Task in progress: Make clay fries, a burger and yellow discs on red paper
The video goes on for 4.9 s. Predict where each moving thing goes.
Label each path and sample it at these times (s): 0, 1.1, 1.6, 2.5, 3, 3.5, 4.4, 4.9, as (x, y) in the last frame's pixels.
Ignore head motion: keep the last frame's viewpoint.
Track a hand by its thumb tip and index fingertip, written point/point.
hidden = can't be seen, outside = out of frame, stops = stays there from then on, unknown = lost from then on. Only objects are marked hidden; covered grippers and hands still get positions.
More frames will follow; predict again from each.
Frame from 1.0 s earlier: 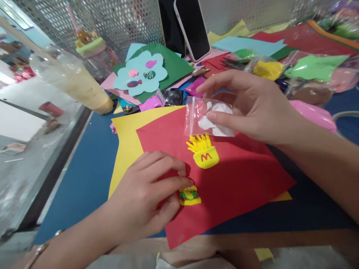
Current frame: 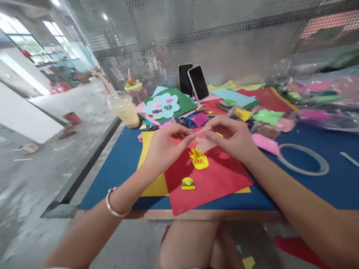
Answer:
clear bag of white clay: (204, 140) (284, 224) (246, 143) hidden hidden hidden hidden hidden
red paper sheet: (205, 170) (198, 166) (187, 166) (198, 165) (199, 170) stops
clear bag of brown clay: (268, 131) (268, 131) hidden hidden (251, 136) (209, 133) (193, 128) (197, 130)
left hand: (196, 136)/(193, 139) (232, 236)/(230, 208) (193, 225)/(206, 211) (224, 239)/(232, 223) (207, 199)/(223, 194) (208, 134)/(207, 133) (195, 134)/(194, 132) (192, 133)/(196, 132)
right hand: (204, 134)/(205, 134) (276, 199)/(269, 197) (238, 129)/(243, 125) unknown

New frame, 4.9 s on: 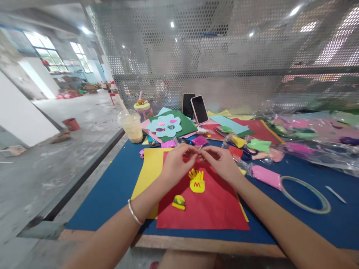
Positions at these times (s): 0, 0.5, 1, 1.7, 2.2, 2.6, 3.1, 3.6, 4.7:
clear bag of brown clay: (200, 153) (181, 145) stops
small bag of yellow clay: (242, 171) (224, 163) (201, 153) (203, 157) (200, 162) (198, 153) (207, 164) (206, 166) (209, 157)
clear bag of yellow clay: (238, 141) (238, 141) (238, 141) (238, 141) (238, 141) (238, 141) (238, 141) (238, 141) (196, 140)
left hand: (195, 155)/(198, 154) (180, 145)/(178, 137) (209, 160)/(205, 154) (200, 155)/(192, 153) (206, 158)/(204, 167) (192, 158)/(190, 163) (203, 158)/(199, 159) (203, 158)/(197, 164) (186, 142)/(186, 142)

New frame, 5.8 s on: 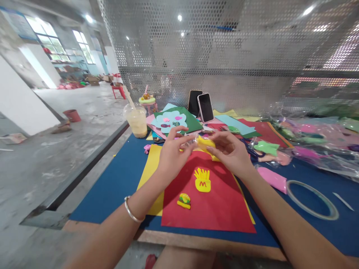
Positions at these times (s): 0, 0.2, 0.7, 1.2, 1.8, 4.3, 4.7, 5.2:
clear bag of brown clay: (190, 141) (190, 141) hidden hidden (190, 143) (205, 138) (211, 141) (208, 140)
clear bag of yellow clay: (205, 143) (204, 146) (202, 146) (203, 149) (220, 136) (218, 145) stops
left hand: (194, 144)/(198, 139) (199, 149)/(198, 144) (197, 146)/(197, 147) (199, 150)/(198, 148) (186, 136)/(187, 139) (193, 144)/(193, 147) (205, 157)/(206, 159) (207, 157)/(206, 155)
right hand: (208, 149)/(212, 141) (205, 152)/(209, 145) (202, 153)/(206, 147) (202, 153)/(206, 147) (219, 139)/(222, 130) unknown

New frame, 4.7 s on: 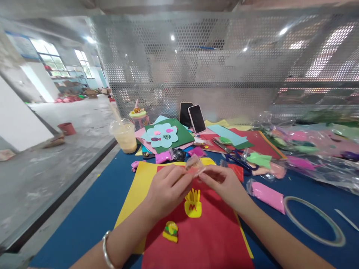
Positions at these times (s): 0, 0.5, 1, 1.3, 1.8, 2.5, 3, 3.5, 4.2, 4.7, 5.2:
clear bag of brown clay: (195, 164) (192, 162) (192, 163) (192, 164) (193, 166) (205, 175) (200, 175) (198, 174) (203, 177) (204, 179) (205, 180)
left hand: (192, 179)/(194, 182) (194, 179)/(194, 176) (195, 179)/(195, 175) (194, 178)/(196, 176) (198, 182)/(196, 180) (199, 181)/(196, 184) (192, 176)/(193, 180) (192, 176)/(189, 178) (187, 170)/(186, 174) (199, 185)/(201, 178) (198, 182)/(197, 180)
right hand: (197, 177)/(193, 176) (197, 178)/(191, 170) (197, 178)/(194, 164) (197, 178)/(194, 164) (199, 181)/(199, 165) (201, 183)/(202, 155) (201, 183)/(201, 154) (202, 186)/(195, 160) (202, 185)/(199, 183) (205, 187)/(203, 185) (206, 188)/(205, 188)

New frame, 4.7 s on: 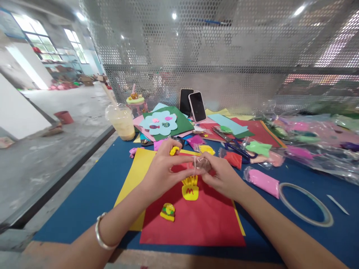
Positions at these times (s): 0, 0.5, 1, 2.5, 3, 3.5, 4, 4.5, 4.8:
clear bag of brown clay: (201, 164) (202, 164) (204, 164) (196, 147) stops
small piece of yellow clay: (174, 150) (175, 152) (178, 154) (182, 158) (194, 161) (199, 154) (189, 152) (196, 158) (197, 161)
left hand: (196, 169)/(198, 163) (195, 167)/(194, 165) (197, 171)/(198, 166) (190, 157)/(190, 144) (198, 163)/(197, 138) (200, 167)/(200, 144) (185, 152)/(184, 150) (196, 164)/(201, 157) (196, 163)/(199, 159)
right hand: (202, 172)/(199, 170) (203, 173)/(202, 173) (204, 175)/(205, 176) (197, 161)/(197, 155) (194, 164)/(198, 163) (199, 158)/(199, 153) (198, 159)/(196, 156) (196, 163)/(192, 155) (196, 162)/(193, 162)

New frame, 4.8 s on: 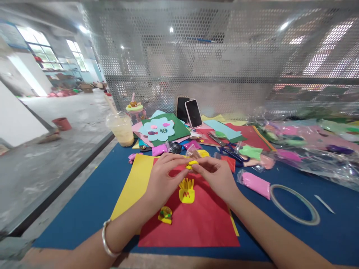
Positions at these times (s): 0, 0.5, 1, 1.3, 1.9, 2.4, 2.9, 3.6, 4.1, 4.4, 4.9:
left hand: (191, 167)/(193, 163) (187, 163)/(187, 156) (188, 169)/(192, 154) (189, 167)/(192, 161) (190, 169)/(202, 161) (185, 163)/(188, 162) (188, 165)/(191, 161) (186, 167)/(193, 167) (192, 170)/(194, 166) (191, 170)/(190, 161) (185, 165)/(187, 167)
right hand: (191, 166)/(189, 166) (194, 160)/(191, 157) (190, 166)/(187, 163) (191, 167)/(186, 165) (192, 166)/(188, 158) (187, 174)/(182, 163) (193, 164)/(185, 161) (195, 164)/(183, 166) (197, 158)/(187, 162) (190, 169)/(185, 166) (191, 168)/(183, 165)

